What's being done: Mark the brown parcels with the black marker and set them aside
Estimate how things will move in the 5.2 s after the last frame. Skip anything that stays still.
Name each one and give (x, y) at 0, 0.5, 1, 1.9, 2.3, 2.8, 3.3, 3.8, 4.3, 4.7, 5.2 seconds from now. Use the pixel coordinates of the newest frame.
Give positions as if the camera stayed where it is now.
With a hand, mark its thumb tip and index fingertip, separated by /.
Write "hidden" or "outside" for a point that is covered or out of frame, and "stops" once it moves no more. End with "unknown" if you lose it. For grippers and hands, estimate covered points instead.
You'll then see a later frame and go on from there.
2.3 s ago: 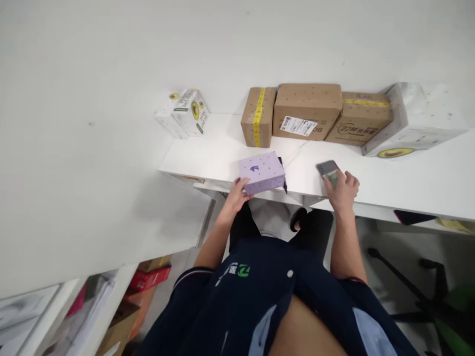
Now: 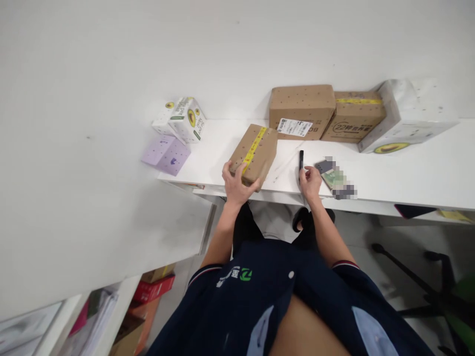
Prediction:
black marker: (301, 166) (304, 166) (304, 166) (304, 165) (304, 165) (304, 165) (305, 162) (308, 161) (324, 157) (300, 160) (294, 161)
small brown parcel with yellow tape: (254, 155) (257, 159) (262, 159) (264, 170) (264, 166) (269, 168) stops
left hand: (257, 180)/(246, 165) (248, 183)/(220, 165) (241, 178)/(231, 163) (231, 183)/(235, 185) (235, 181)/(234, 174) (243, 192)/(241, 184) (250, 187)/(247, 176) (268, 175)/(262, 160) (269, 182)/(266, 167) (269, 183)/(266, 171) (269, 182)/(266, 172)
right hand: (303, 170)/(303, 169) (308, 170)/(306, 170) (297, 151)/(292, 156) (285, 188)/(289, 182) (299, 180)/(293, 174) (294, 180)/(291, 179) (304, 174)/(311, 168) (307, 169)/(309, 175) (300, 147)/(298, 145) (277, 162)/(279, 165) (274, 164)/(274, 165)

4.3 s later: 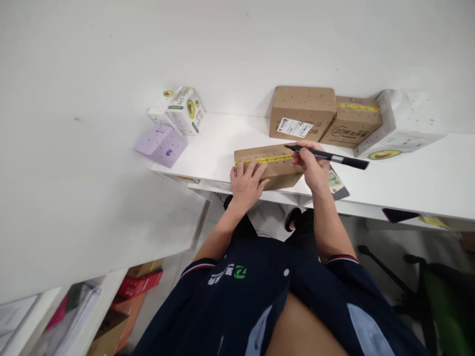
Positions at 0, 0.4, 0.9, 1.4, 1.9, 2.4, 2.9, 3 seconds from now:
smartphone: (336, 184) (336, 184) (336, 184) (336, 184) (336, 184) (336, 184) (328, 174) (327, 174)
black marker: (327, 156) (303, 158) (296, 159) (297, 158) (345, 155) (301, 183) stops
right hand: (302, 147)/(299, 144) (277, 160)/(278, 163) (273, 162)/(274, 163) (273, 161)/(274, 164) (324, 149)/(319, 159) (296, 175)/(300, 177) (321, 185)/(334, 173) (320, 185)/(335, 173)

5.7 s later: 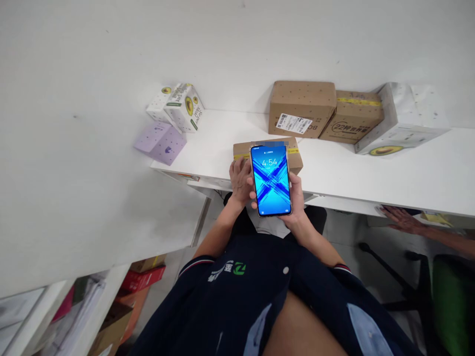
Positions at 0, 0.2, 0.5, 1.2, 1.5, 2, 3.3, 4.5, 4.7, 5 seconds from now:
smartphone: (271, 179) (280, 178) (332, 171) (325, 169) (328, 175) stops
small brown parcel with yellow tape: hidden hidden (268, 160) (269, 160) (230, 137) (201, 106) (202, 110) stops
large brown BOPP parcel with white labels: (301, 109) (301, 109) (301, 109) (301, 109) (301, 109) (301, 109) (265, 123) (261, 162) stops
right hand: (288, 170)/(258, 171) (298, 170)/(271, 169) (337, 169)/(328, 164) (317, 172)/(329, 167) (312, 171)/(313, 167) (309, 173)/(308, 172) (301, 132)/(302, 128) (291, 179)/(297, 175) (292, 178)/(299, 172) (287, 182)/(296, 178)

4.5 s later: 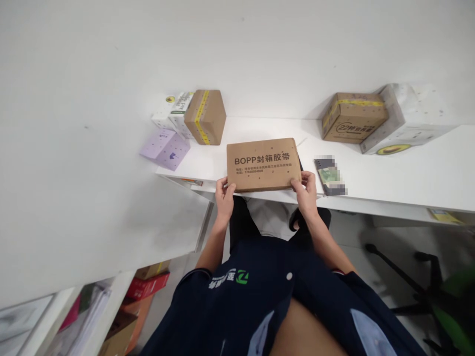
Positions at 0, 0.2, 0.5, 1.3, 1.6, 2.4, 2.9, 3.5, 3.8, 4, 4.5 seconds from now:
black marker: (301, 166) (301, 166) (301, 166) (301, 166) (301, 166) (296, 166) (359, 135) (291, 119) (283, 120) (284, 119) (306, 113)
large brown BOPP parcel with white labels: (263, 165) (263, 161) (265, 163) (267, 160) (254, 160) (260, 147) stops
left hand: (233, 184)/(229, 179) (235, 187)/(229, 180) (240, 189)/(233, 186) (237, 189)/(230, 179) (249, 190)/(248, 180) (248, 168)/(251, 153) (255, 168)/(253, 156) stops
right hand: (294, 180)/(299, 176) (295, 180)/(301, 174) (290, 184)/(298, 179) (285, 186)/(291, 184) (264, 193)/(263, 194) (295, 173)/(299, 177) (315, 127)/(318, 130) (261, 141)/(265, 144) (257, 144)/(261, 147) (257, 144)/(262, 146) (275, 127)/(278, 135)

